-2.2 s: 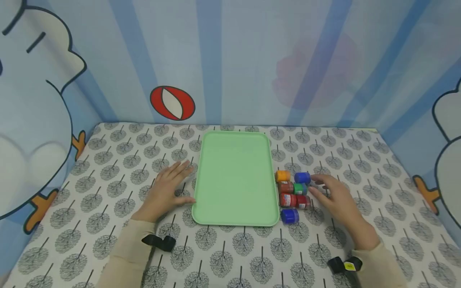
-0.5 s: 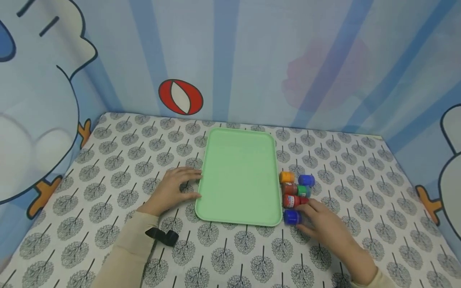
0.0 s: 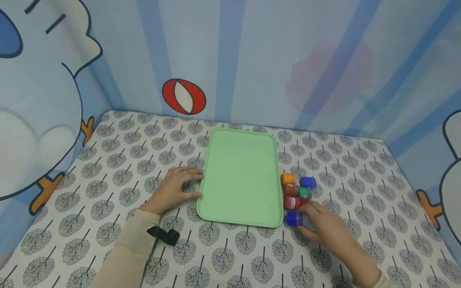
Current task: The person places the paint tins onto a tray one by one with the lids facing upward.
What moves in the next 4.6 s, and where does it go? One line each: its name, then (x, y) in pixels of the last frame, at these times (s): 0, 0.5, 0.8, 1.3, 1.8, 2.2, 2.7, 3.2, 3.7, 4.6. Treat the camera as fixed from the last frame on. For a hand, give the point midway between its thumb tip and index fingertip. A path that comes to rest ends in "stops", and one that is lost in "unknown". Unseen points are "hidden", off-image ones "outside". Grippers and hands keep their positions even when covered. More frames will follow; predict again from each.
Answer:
blue paint tin: (294, 218) (291, 214) (286, 213) (274, 212) (265, 212) (260, 212) stops
right hand: (292, 213) (286, 209) (281, 207) (271, 206) (261, 206) (256, 206) (253, 207) (253, 206) (265, 200) (281, 197)

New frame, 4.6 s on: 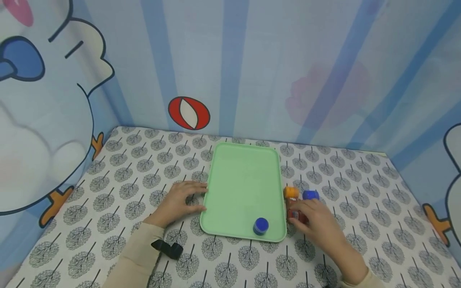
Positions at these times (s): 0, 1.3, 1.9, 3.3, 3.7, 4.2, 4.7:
red paint tin: (292, 215) (295, 217) (295, 216) (289, 209) (281, 209) (269, 210) (265, 211)
right hand: (284, 209) (292, 212) (292, 211) (283, 204) (276, 203) (265, 203) (260, 204)

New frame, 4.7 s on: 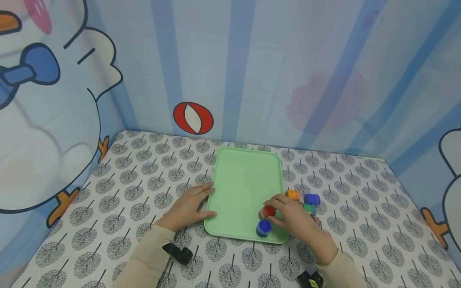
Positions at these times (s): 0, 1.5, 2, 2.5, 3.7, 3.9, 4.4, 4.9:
right hand: (262, 206) (264, 206) (266, 203) (276, 199) (291, 201) stops

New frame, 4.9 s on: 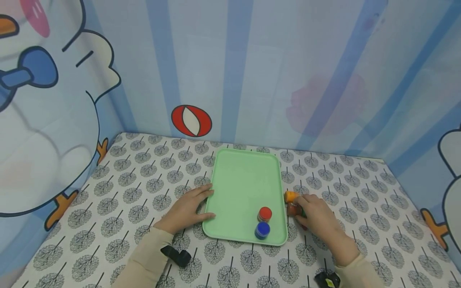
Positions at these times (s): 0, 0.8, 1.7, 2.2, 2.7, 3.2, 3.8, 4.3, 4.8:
brown paint tin: (293, 210) (293, 210) (293, 207) (289, 204) (282, 203) (275, 203) (270, 202) stops
right hand: (289, 205) (288, 204) (289, 202) (284, 198) (277, 196) (270, 197) (265, 198) (265, 199) (269, 198)

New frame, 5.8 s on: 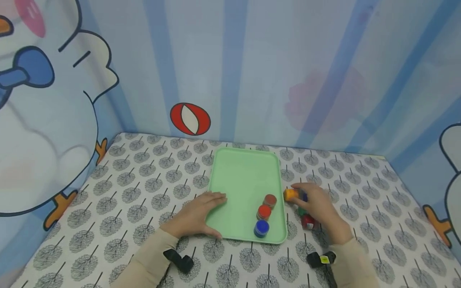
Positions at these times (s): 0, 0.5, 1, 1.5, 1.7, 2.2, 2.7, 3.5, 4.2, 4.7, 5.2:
orange paint tin: (291, 194) (292, 194) (291, 194) (293, 192) (294, 191) (290, 189) (280, 186) (275, 188) stops
right hand: (285, 189) (283, 190) (284, 190) (287, 187) (288, 186) (284, 184) (275, 182) (268, 184) stops

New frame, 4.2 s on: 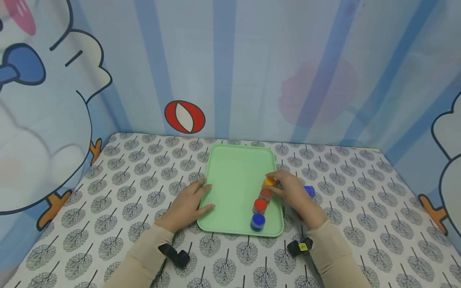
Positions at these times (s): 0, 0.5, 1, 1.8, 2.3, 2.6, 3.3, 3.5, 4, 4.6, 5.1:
right hand: (264, 179) (264, 180) (264, 180) (271, 177) (280, 176) (290, 179) (302, 186) (303, 188) (303, 189) (303, 187) (305, 183)

